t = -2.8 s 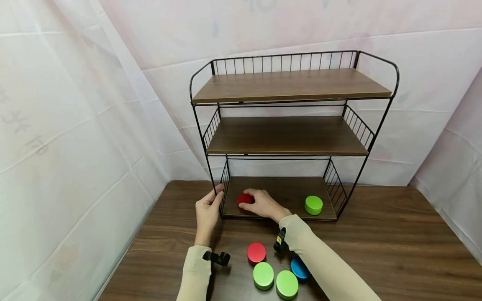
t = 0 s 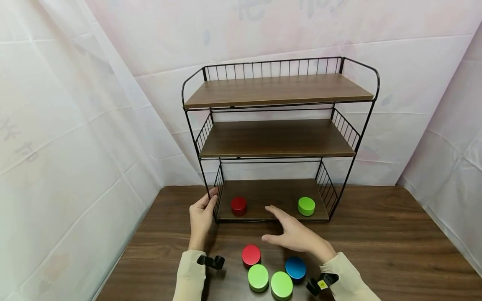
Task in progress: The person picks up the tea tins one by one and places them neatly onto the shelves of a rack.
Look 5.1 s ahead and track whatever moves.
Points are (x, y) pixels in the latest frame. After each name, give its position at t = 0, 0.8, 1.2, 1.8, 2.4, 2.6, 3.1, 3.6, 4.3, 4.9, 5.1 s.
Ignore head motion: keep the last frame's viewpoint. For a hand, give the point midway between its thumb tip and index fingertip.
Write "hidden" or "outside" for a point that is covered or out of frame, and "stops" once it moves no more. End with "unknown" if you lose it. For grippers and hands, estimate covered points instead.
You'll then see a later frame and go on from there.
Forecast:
right hand: (258, 223) (268, 228) (266, 231) (265, 231) (267, 231) (267, 230) (268, 229) (269, 230) (267, 230) (253, 246) (248, 252)

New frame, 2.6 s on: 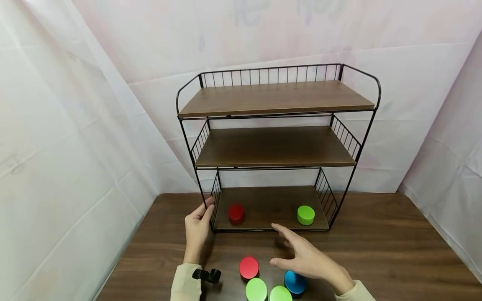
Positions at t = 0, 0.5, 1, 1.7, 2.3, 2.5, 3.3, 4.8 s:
right hand: (265, 241) (266, 240) (267, 241) (265, 241) (251, 258) (246, 265) (250, 268) (240, 263)

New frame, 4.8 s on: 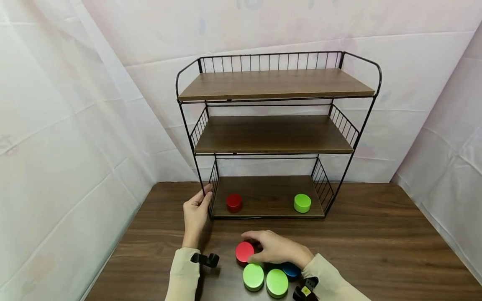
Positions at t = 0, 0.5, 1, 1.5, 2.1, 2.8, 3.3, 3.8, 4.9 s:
large red tea tin: (245, 253) (245, 253) (244, 254) (243, 253) (245, 249) (250, 239) (253, 234) (257, 228) (265, 218)
right hand: (237, 249) (233, 253) (234, 254) (234, 254) (236, 249) (240, 240) (244, 235) (247, 229) (255, 219)

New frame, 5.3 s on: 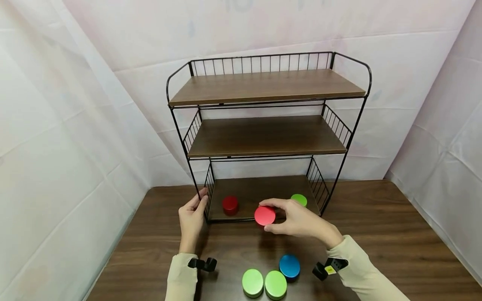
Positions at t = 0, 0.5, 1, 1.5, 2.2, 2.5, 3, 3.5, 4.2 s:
large red tea tin: (264, 216) (264, 210) (266, 203) (273, 192) (281, 184) (286, 178) (296, 166) (302, 155) (309, 141)
right hand: (255, 217) (254, 212) (257, 205) (264, 193) (272, 185) (278, 178) (287, 166) (295, 154) (300, 138)

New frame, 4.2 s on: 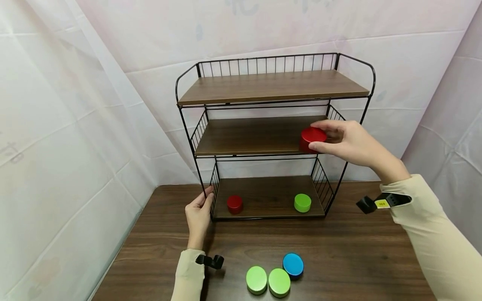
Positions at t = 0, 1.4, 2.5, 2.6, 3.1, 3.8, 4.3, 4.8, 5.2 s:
right hand: (305, 137) (305, 126) (307, 127) (308, 127) (314, 128) (328, 139) (326, 164) (307, 192) (292, 210)

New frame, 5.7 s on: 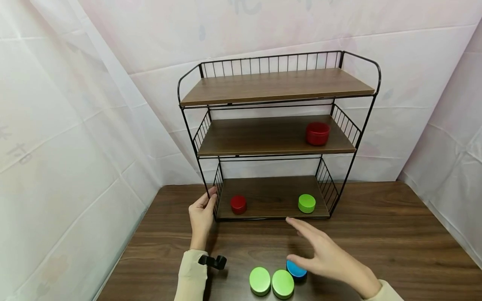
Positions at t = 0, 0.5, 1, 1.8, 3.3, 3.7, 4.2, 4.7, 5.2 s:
large green tea tin: (282, 284) (282, 284) (282, 284) (283, 284) (281, 292) (281, 291) (282, 291) (283, 286) (287, 272)
blue tea tin: (297, 268) (297, 268) (297, 268) hidden (303, 267) (301, 265) (300, 264) (298, 260) (298, 254)
right hand: (280, 238) (274, 257) (273, 269) (270, 283) (263, 291) (265, 293) (265, 297) (268, 292) (273, 276)

